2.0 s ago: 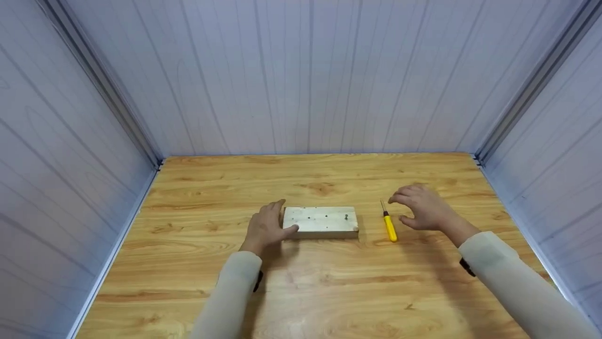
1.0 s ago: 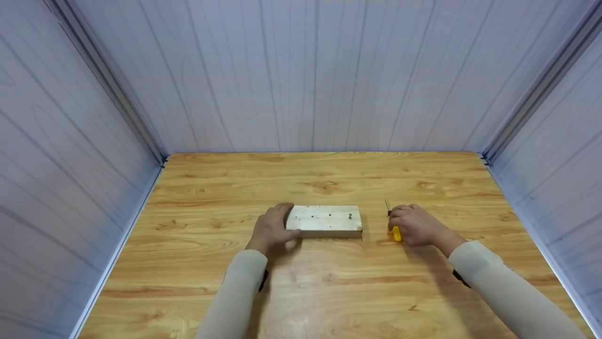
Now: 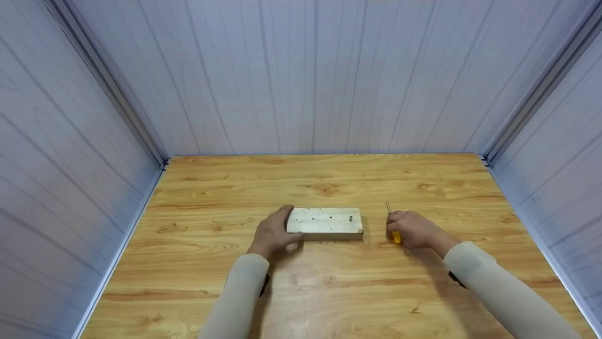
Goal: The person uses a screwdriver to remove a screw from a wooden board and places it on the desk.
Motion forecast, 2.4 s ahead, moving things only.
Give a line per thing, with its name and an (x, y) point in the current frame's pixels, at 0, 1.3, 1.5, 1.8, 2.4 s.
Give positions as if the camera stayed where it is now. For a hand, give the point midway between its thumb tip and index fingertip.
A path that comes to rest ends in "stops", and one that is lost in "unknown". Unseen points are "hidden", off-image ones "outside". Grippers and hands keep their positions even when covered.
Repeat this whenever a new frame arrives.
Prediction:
yellow-handled screwdriver: (393, 225) (391, 225) (386, 218) (384, 208) (377, 194)
right hand: (389, 236) (383, 224) (380, 217) (378, 207) (375, 183)

